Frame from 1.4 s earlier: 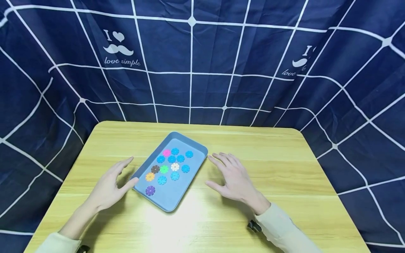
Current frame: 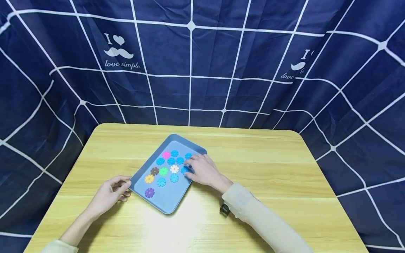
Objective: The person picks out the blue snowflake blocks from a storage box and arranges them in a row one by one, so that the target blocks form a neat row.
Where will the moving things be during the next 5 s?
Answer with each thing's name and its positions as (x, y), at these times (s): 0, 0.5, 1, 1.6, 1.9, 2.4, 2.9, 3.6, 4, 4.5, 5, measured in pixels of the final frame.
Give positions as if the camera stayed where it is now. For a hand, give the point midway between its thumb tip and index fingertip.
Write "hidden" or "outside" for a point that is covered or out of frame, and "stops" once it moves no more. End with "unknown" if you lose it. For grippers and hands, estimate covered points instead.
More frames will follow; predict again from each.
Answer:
blue snowflake block: (185, 171) (185, 171) (185, 171) (184, 172) (184, 170) (189, 167) (201, 163) (215, 160) stops
right hand: (189, 170) (189, 171) (189, 171) (189, 170) (190, 170) (196, 167) (208, 164) (224, 160) stops

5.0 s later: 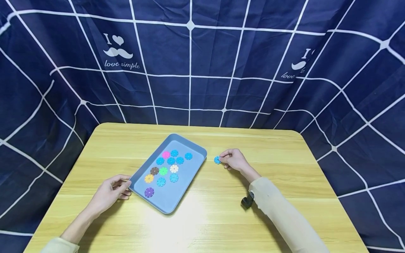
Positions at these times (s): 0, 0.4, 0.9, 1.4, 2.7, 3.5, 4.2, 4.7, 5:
right hand: (226, 159) (226, 159) (220, 161) (204, 165) (181, 177) (177, 180) (179, 180) (182, 177) (184, 175)

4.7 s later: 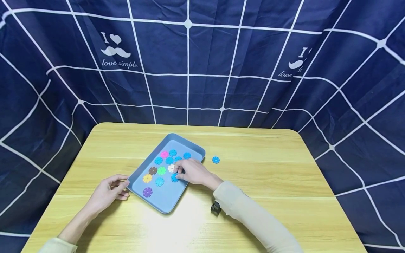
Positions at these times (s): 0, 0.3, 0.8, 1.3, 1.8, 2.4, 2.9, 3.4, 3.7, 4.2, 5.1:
blue snowflake block: (175, 178) (176, 175) (181, 169) (188, 164) (197, 162) (211, 159) (218, 160) (222, 159) stops
right hand: (180, 176) (182, 175) (188, 168) (196, 163) (205, 162) (219, 160) (227, 159) (231, 159) stops

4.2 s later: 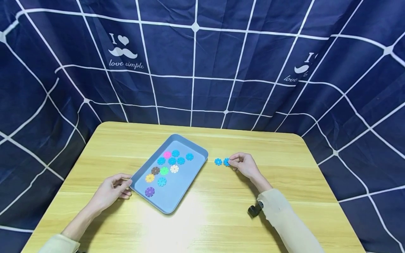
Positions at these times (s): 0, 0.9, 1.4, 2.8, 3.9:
right hand: (235, 162) (235, 162) (234, 161) (193, 166) (170, 179)

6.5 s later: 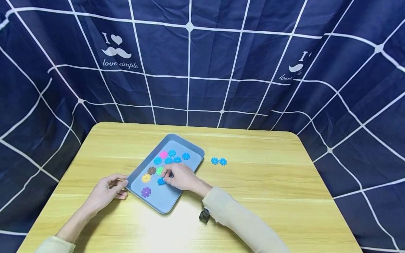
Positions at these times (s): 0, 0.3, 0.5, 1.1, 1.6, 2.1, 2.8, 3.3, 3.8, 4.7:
blue snowflake block: (161, 181) (165, 179) (169, 176) (186, 167) (203, 161) (216, 159) (229, 161) stops
right hand: (168, 180) (172, 178) (177, 175) (194, 166) (212, 161) (226, 159) (239, 160) stops

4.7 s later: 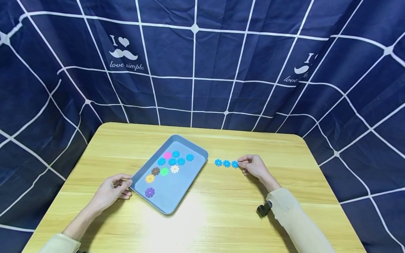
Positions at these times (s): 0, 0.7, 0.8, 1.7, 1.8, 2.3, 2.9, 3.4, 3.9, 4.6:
right hand: (245, 164) (236, 164) (234, 164) (203, 153) (202, 154) (194, 157) (193, 157) (192, 160) stops

